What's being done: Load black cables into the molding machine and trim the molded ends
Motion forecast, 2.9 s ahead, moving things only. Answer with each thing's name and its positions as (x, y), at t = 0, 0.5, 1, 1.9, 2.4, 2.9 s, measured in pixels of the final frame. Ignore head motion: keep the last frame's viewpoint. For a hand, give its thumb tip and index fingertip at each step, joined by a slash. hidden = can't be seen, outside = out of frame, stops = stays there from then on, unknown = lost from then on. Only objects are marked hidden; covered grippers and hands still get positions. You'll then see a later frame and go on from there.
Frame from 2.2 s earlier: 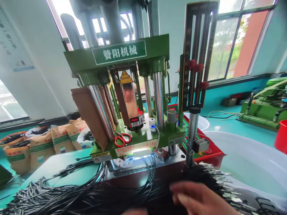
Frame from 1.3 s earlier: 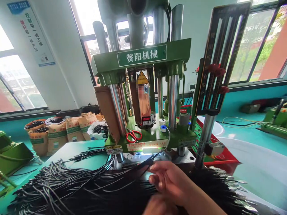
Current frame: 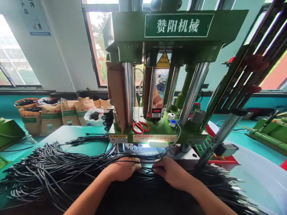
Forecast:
bunch of black cables with metal plugs: (146, 170) (144, 166) (146, 168) (144, 170) (145, 171) (160, 160)
left hand: (141, 164)/(142, 167) (140, 161)/(140, 162) (143, 169)/(143, 167) (140, 170)/(141, 168) (141, 167)/(142, 167) (139, 160)/(137, 165)
right hand: (154, 169)/(152, 173) (151, 168)/(157, 174) (150, 164)/(150, 170) (149, 171)/(146, 172) (150, 171)/(145, 169) (195, 166)/(188, 161)

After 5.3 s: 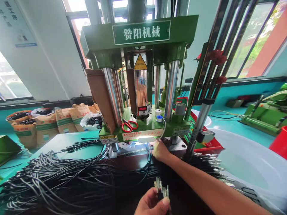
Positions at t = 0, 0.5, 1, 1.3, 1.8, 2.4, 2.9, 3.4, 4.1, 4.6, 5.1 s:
bunch of black cables with metal plugs: hidden hidden (164, 196) (166, 199) (167, 198) (163, 192) (167, 197) (166, 196) (163, 195) (163, 195) (159, 190)
dark metal jig bar: hidden (173, 161) (176, 177) (171, 177) (170, 178) (177, 182) (174, 185) (173, 186) (177, 187) (176, 187) (180, 188)
right hand: (149, 150)/(150, 150) (191, 173)/(179, 168) (185, 183)/(175, 176) (180, 182)/(170, 175) (178, 184)/(169, 175) (184, 185)/(177, 178) (183, 188)/(173, 181) (183, 190)/(173, 182) (187, 191)/(176, 185) (185, 193)/(175, 184) (188, 191)/(178, 184)

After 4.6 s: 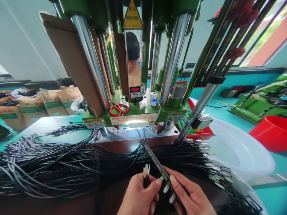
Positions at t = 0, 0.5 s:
bunch of black cables with metal plugs: (148, 179) (143, 176)
left hand: (162, 175)/(156, 187) (155, 174)/(151, 175)

